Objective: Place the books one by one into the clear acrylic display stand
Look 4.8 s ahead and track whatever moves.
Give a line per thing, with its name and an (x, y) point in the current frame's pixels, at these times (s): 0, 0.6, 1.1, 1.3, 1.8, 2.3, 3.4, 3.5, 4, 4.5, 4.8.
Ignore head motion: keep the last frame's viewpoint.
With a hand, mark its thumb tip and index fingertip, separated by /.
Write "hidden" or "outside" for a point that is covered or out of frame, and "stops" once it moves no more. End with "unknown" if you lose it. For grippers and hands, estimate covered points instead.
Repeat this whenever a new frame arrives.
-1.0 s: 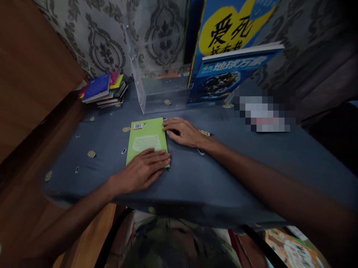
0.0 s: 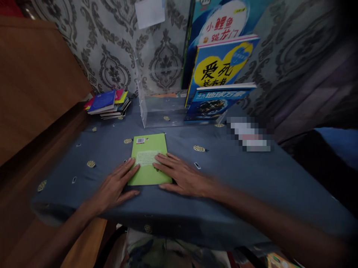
green paperback with a girl on the cover: (150, 158) (167, 168) (194, 199) (209, 178) (181, 155) (181, 157) (173, 157) (174, 157) (167, 156) stops
left hand: (137, 188)/(140, 165) (150, 203)/(156, 170) (160, 213)/(179, 204) (165, 172)/(176, 166) (163, 133)/(159, 133) (161, 141)/(165, 138) (181, 140)/(175, 140) (195, 146)/(183, 141) (194, 152)/(189, 148) (195, 148)/(189, 149) (197, 150)/(190, 149)
right hand: (159, 187)/(151, 164) (178, 219)/(167, 189) (224, 216)/(207, 200) (225, 177)/(211, 168) (194, 152)/(200, 154) (165, 145)/(159, 132) (200, 127)/(192, 123) (200, 127)/(192, 123) (201, 128)/(192, 125) (204, 125)/(195, 124) (207, 124)/(197, 123)

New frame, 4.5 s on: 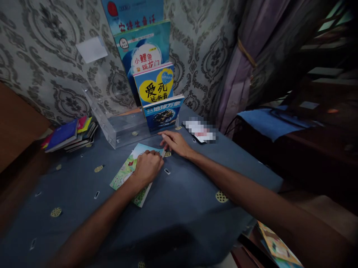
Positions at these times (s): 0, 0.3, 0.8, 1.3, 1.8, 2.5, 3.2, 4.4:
green paperback with a girl on the cover: (139, 172) (139, 173) (138, 172) (143, 173) stops
left hand: (160, 156)/(157, 159) (162, 158)/(158, 158) (159, 156)/(158, 154) (140, 149)/(143, 149) (137, 149)/(137, 152) (133, 160)/(137, 155) (149, 161)/(157, 156) (130, 180)/(136, 168)
right hand: (160, 135)/(156, 135) (161, 134)/(156, 134) (157, 142)/(158, 150) (157, 144)/(158, 150) (159, 144)/(156, 146) (158, 150)/(152, 147) (159, 149)/(152, 146) (159, 164)/(152, 159)

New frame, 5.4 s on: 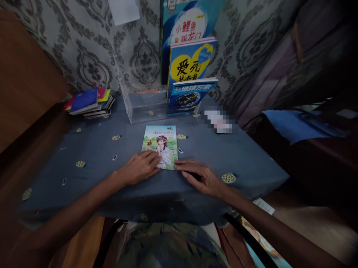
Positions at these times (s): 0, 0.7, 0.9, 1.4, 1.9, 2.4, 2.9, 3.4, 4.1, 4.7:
green paperback with a girl on the cover: (160, 147) (160, 146) (161, 146) (159, 146) (161, 148) (161, 149) (155, 150) (152, 151) stops
left hand: (160, 169)/(162, 159) (161, 168)/(162, 159) (158, 163)/(160, 155) (149, 133)/(151, 128) (149, 134)/(152, 128) (149, 134)/(151, 128) (148, 132)/(151, 128) (175, 146)/(168, 139) (173, 144)/(168, 142) (173, 143)/(168, 142)
right hand: (183, 173)/(172, 168) (184, 172)/(174, 167) (182, 172)/(172, 168) (173, 164)/(165, 158) (166, 134)/(164, 127) (170, 131)/(168, 126) (176, 128)/(170, 126) (177, 126)/(172, 125) (177, 125)/(171, 126) (174, 127)/(173, 134)

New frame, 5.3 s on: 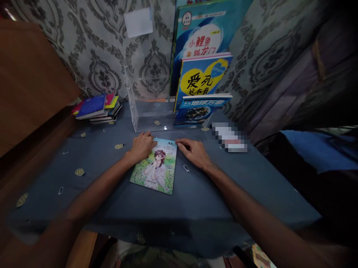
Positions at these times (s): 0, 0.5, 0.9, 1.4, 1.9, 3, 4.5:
left hand: (156, 142)/(152, 143) (149, 141)/(153, 140) (144, 139)/(152, 136) (145, 139)/(151, 132) (148, 143)/(153, 140) (165, 171)/(179, 173) (164, 194)/(174, 192)
right hand: (178, 144)/(173, 142) (146, 177)/(138, 174) (140, 164)/(133, 159) (155, 151)/(151, 142) (174, 152)/(168, 144) (176, 148)/(171, 138) (164, 165)/(162, 151)

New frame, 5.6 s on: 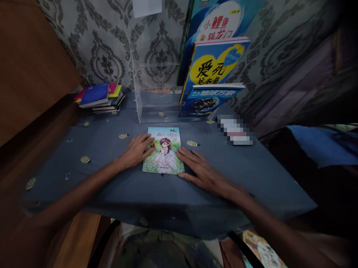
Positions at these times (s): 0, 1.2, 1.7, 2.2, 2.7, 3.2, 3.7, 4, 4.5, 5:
green paperback with a girl on the cover: (163, 150) (163, 149) (164, 149) (165, 149) (165, 150) (167, 146) (185, 138) (216, 111) (230, 81) (209, 100)
left hand: (153, 147)/(155, 139) (152, 140)/(154, 134) (148, 138)/(153, 132) (148, 138)/(153, 133) (149, 137)/(151, 130) (157, 128)/(155, 131) (174, 111)/(167, 121) (196, 94)/(191, 102) (205, 75)/(206, 79) (195, 89)/(194, 88)
right hand: (178, 175)/(172, 152) (162, 151)/(161, 139) (149, 152)/(147, 139) (163, 141)/(167, 131) (163, 142)/(169, 131) (169, 133)/(172, 125) (198, 137)/(188, 140) (225, 114)/(212, 111) (235, 86)/(228, 85) (221, 100)/(219, 98)

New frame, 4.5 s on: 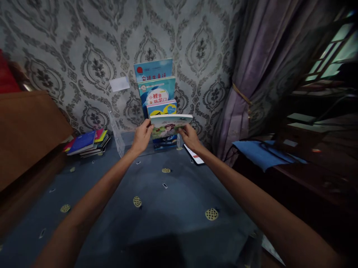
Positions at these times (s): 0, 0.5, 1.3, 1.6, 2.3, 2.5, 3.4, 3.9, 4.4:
green paperback with a girl on the cover: (168, 127) (165, 136) stops
left hand: (153, 125)/(155, 127) (155, 131)/(154, 130) (155, 132)/(155, 132) (156, 132)/(156, 132) (154, 133)/(153, 132) (155, 133)/(153, 133) (154, 139)/(151, 136) (98, 144)/(95, 138) (85, 150)/(88, 147)
right hand: (177, 127)/(175, 125) (177, 134)/(176, 133) (178, 132)/(175, 131) (179, 131)/(175, 131) (178, 132)/(176, 132) (178, 133)/(176, 132) (177, 139)/(177, 133) (159, 163)/(157, 160) (155, 166)/(152, 168)

